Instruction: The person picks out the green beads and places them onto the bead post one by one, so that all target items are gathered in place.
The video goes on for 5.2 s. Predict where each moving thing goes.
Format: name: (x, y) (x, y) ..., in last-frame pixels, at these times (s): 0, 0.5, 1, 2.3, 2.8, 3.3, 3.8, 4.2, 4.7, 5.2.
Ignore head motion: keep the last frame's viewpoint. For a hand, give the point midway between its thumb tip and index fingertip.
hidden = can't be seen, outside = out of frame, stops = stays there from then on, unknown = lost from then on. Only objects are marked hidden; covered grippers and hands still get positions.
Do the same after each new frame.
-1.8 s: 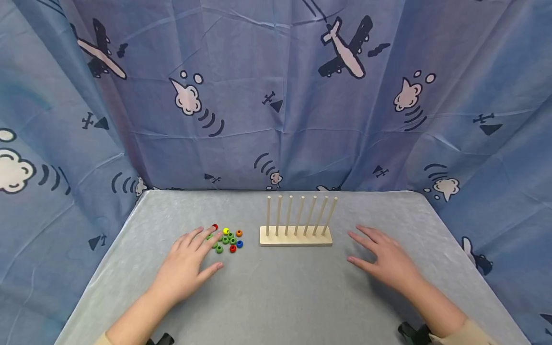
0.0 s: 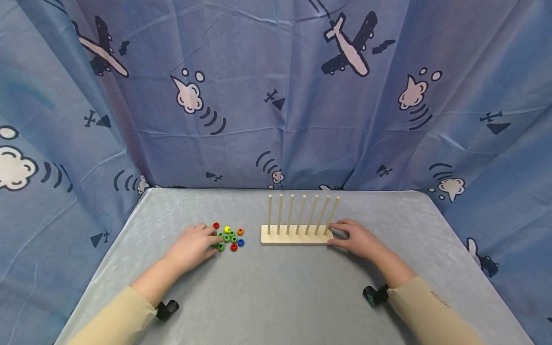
green bead: (221, 247) (221, 247) (221, 247) (220, 236) (228, 227) (234, 218) (248, 202) (262, 196) (268, 193) (270, 195)
left hand: (231, 247) (232, 247) (232, 247) (232, 237) (239, 229) (246, 219) (261, 204) (275, 197) (280, 194) (284, 196)

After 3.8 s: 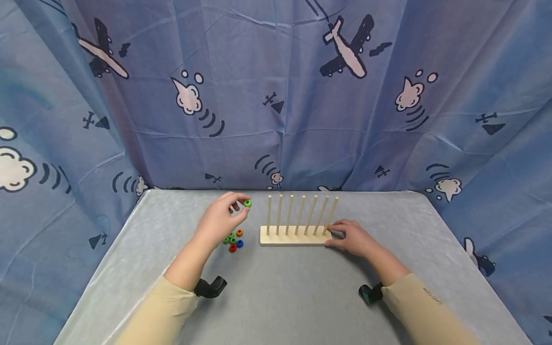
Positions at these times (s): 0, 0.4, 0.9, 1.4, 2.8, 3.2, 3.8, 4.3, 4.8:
green bead: (248, 203) (261, 197) (267, 194) (269, 196) (267, 227) (268, 232) stops
left hand: (260, 205) (274, 198) (279, 195) (283, 196) (278, 228) (277, 234) (277, 233) (266, 228) (236, 230)

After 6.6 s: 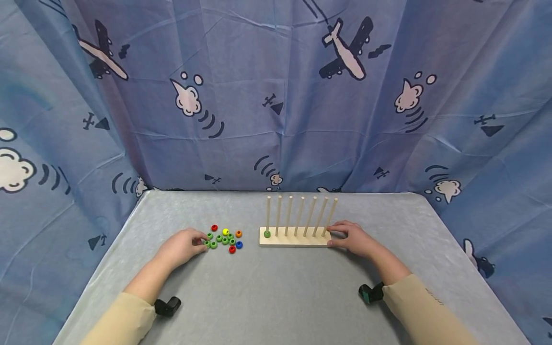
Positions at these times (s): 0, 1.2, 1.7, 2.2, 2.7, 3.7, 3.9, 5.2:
green bead: (207, 243) (232, 216) (255, 199) (266, 195) (269, 197) (268, 219) (267, 222) (267, 231)
left hand: (219, 244) (244, 217) (267, 200) (278, 197) (281, 199) (278, 219) (278, 224) (275, 226)

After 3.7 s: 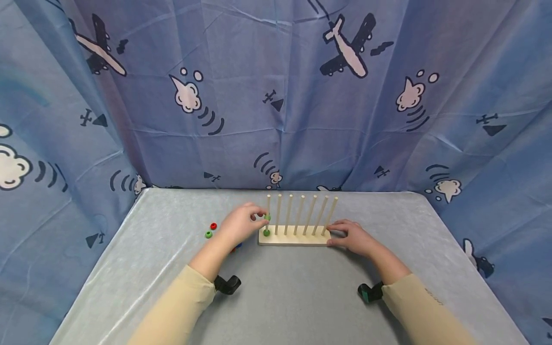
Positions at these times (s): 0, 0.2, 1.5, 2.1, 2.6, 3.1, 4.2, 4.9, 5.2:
green bead: (267, 218) (267, 221) (267, 230) stops
green bead: (232, 240) (232, 240) (232, 240) (232, 240) (232, 240) (231, 239) (230, 231) (247, 209) (256, 200)
left hand: (278, 218) (278, 222) (274, 225) (252, 228) (242, 238) (243, 241) (241, 231) (260, 211) (268, 203)

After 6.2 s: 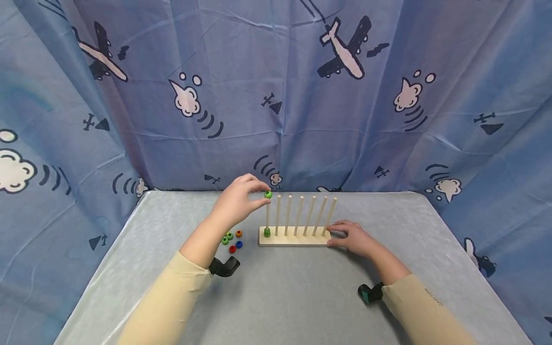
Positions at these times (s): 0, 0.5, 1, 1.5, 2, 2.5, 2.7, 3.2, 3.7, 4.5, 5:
green bead: (268, 195) (268, 196) (268, 202) (267, 205) (267, 215) (267, 224) stops
left hand: (280, 198) (280, 200) (279, 205) (279, 206) (279, 216) (278, 227) (278, 228) (271, 223) (246, 226) (225, 243) (225, 245)

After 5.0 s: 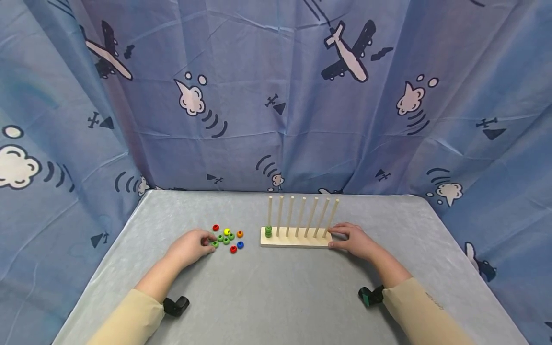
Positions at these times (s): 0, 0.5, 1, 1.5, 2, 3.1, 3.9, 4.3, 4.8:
green bead: (215, 244) (215, 244) (215, 235) (225, 224) (239, 208) (269, 194) (269, 196) (270, 199) (269, 206)
left hand: (226, 245) (227, 245) (228, 236) (237, 226) (251, 211) (280, 196) (281, 198) (281, 200) (281, 205)

